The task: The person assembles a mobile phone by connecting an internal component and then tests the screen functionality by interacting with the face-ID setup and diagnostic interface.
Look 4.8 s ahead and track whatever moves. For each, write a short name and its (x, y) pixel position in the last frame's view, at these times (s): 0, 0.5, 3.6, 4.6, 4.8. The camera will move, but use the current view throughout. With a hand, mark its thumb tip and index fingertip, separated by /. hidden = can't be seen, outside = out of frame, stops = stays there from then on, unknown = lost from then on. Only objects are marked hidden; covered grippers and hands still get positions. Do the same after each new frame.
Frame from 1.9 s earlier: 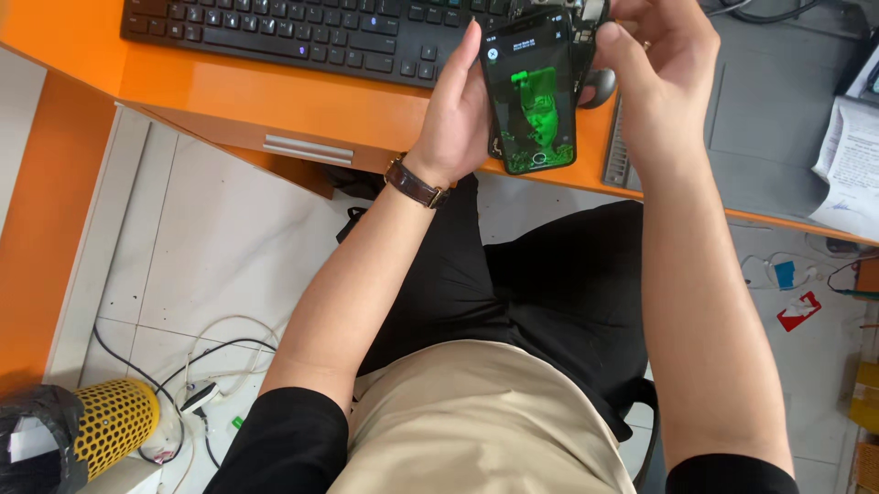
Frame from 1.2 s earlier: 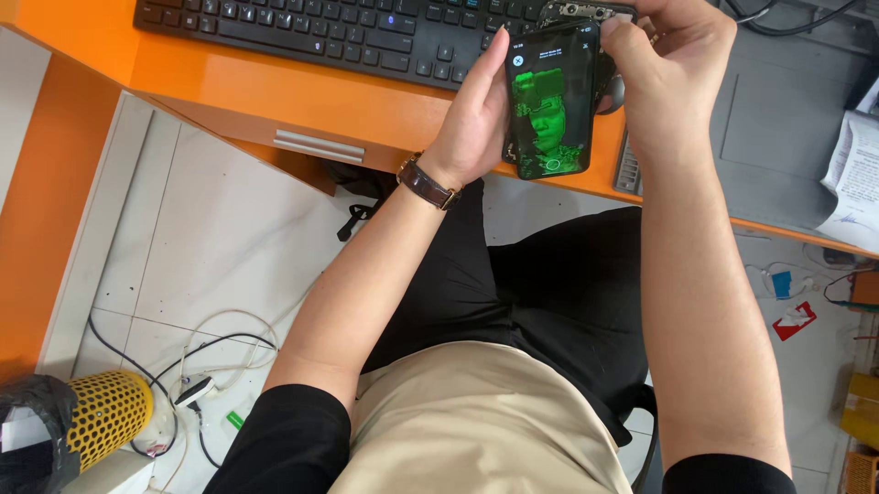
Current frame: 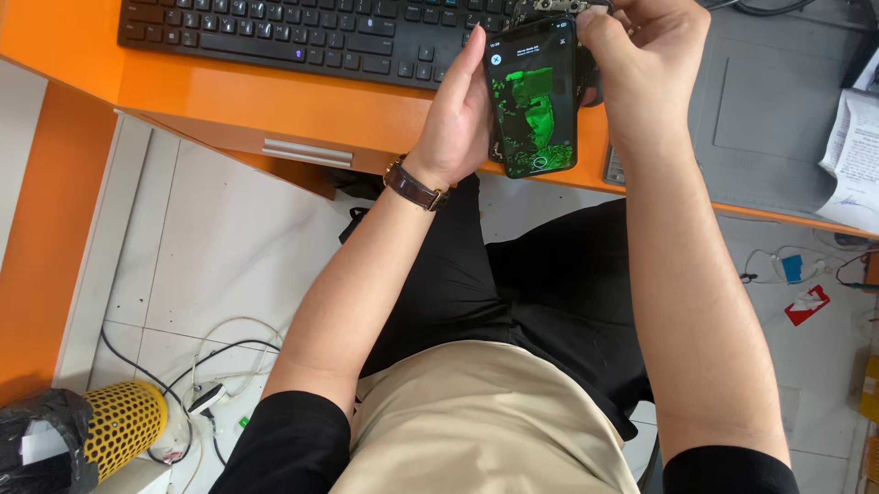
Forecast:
opened smartphone with loose lit screen: (536, 93) (536, 92) (523, 96) (565, 78) (565, 79)
left hand: (480, 33)/(556, 29) (481, 31)/(558, 29) (464, 41)/(515, 14) outside outside
right hand: (592, 23)/(584, 30) (593, 19)/(586, 33) (565, 18)/(606, 39) (629, 14)/(626, 6) (629, 15)/(627, 7)

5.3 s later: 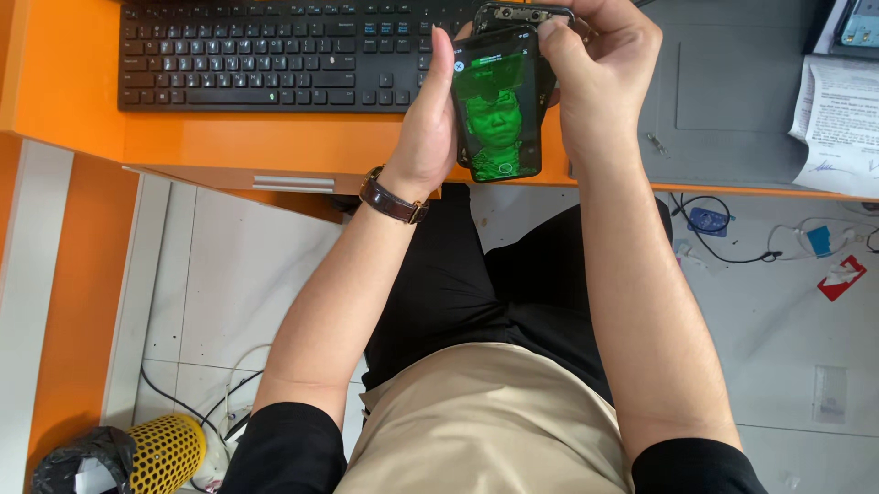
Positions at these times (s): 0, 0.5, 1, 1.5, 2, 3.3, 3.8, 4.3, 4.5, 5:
opened smartphone with loose lit screen: (500, 99) (501, 103) (498, 105) (501, 175) (508, 277) (477, 214) (495, 243) (497, 261) stops
metal tweezers: hidden hidden hidden hidden hidden hidden hidden (683, 212) (664, 216) (650, 221)
left hand: (434, 37)/(510, 17) (445, 45)/(496, 26) (430, 41)/(502, 31) (435, 120)/(501, 104) (459, 227)/(518, 227) (413, 171)/(494, 159) (443, 191)/(526, 187) (442, 203)/(527, 198) (448, 203)/(515, 196) (447, 203)/(511, 196)
right hand: (553, 25)/(543, 21) (549, 28)/(534, 12) (539, 33)/(525, 19) (539, 105)/(525, 88) (544, 227)/(537, 215) unknown

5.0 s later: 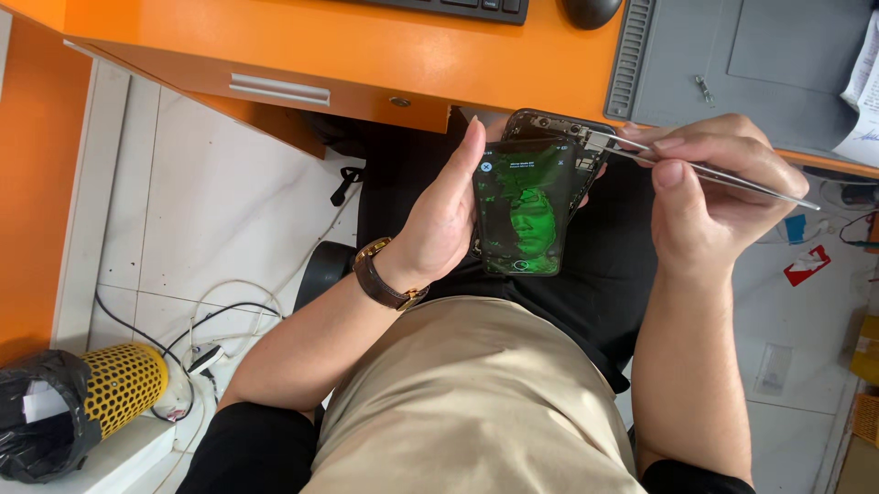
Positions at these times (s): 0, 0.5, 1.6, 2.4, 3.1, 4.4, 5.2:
opened smartphone with loose lit screen: (529, 198) (527, 198) (539, 177) outside outside outside (572, 37)
metal tweezers: (710, 172) (710, 172) (718, 154) outside outside outside outside
left hand: (475, 126)/(549, 128) (472, 126)/(552, 125) (492, 104)/(564, 99) outside outside outside outside
right hand: (665, 156)/(660, 154) (664, 154)/(663, 153) (671, 131)/(677, 131) outside outside outside outside

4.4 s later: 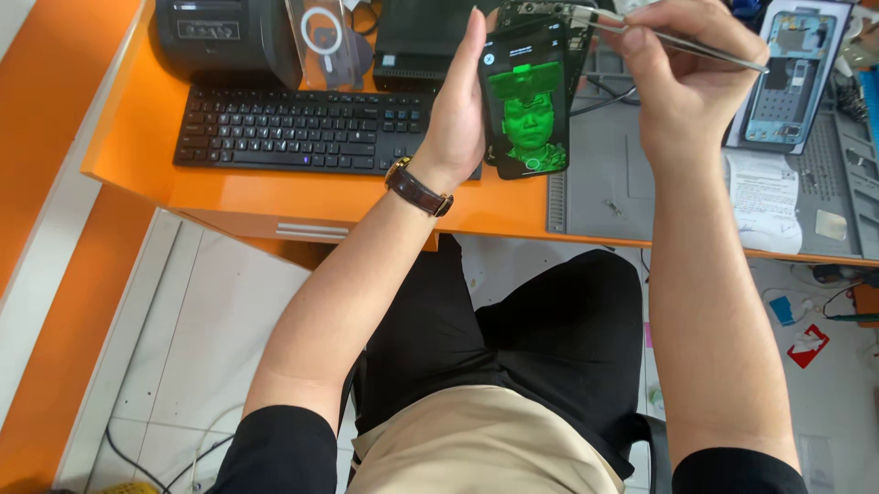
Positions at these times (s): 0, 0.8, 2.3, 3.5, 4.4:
opened smartphone with loose lit screen: (529, 93) (513, 183) (484, 204) (486, 205) (497, 197)
metal tweezers: (676, 41) (616, 148) (597, 169) stops
left hand: (475, 19)/outside (464, 136)/(491, 115) (449, 154)/(503, 136) (451, 156)/(507, 137) (451, 157)/(480, 129)
right hand: (631, 28)/(632, 26) (582, 139)/(590, 136) (564, 159)/(571, 157) stops

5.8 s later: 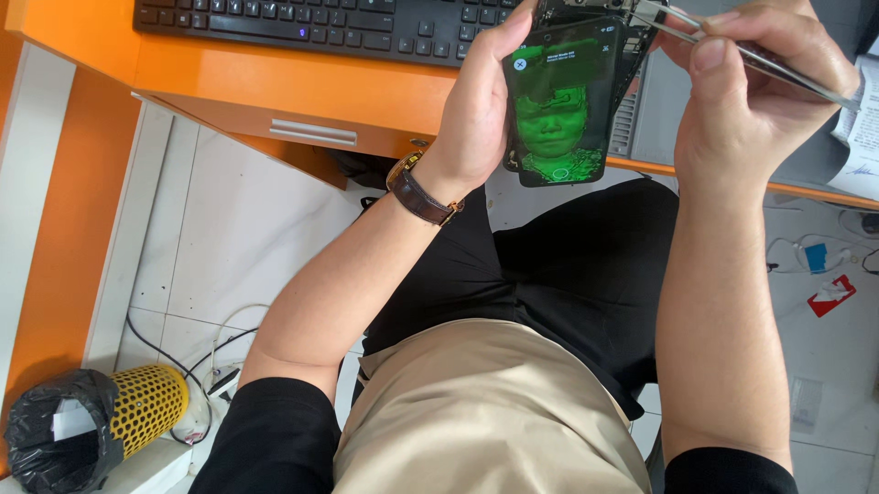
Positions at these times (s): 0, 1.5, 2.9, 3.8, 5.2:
opened smartphone with loose lit screen: (563, 93) (564, 97) (560, 108) (534, 215) (575, 98)
metal tweezers: (750, 56) (748, 50) (737, 60) (613, 262) (743, 154)
left hand: (513, 25)/outside (506, 33)/outside (503, 35)/(545, 4) (506, 150)/(576, 159) (538, 83)/(499, 121)
right hand: (709, 39)/(715, 35) (708, 30)/(709, 25) (695, 49)/(698, 38) (579, 252)/(571, 241) (798, 178)/(732, 113)

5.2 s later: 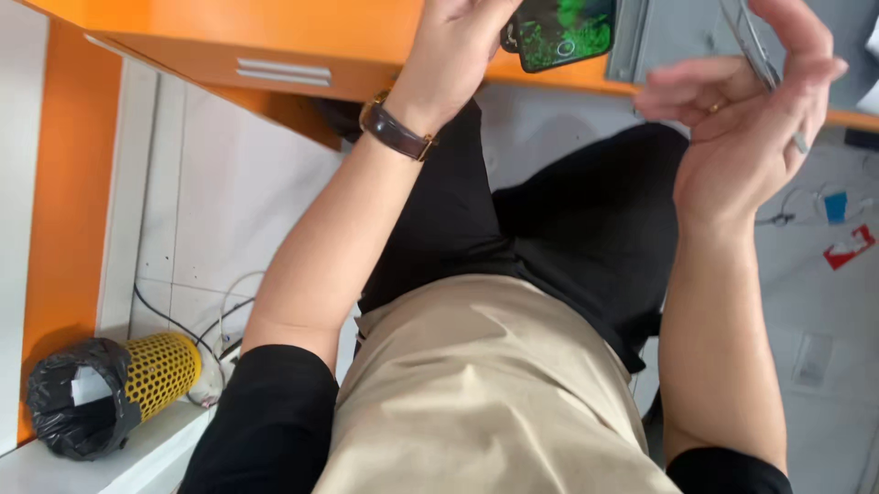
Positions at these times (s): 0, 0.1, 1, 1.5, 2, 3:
opened smartphone with loose lit screen: (566, 11) (565, 7) outside stops
metal tweezers: (760, 58) (772, 13) outside outside hidden hidden
right hand: (824, 76)/(748, 11) (850, 47)/outside outside outside outside outside

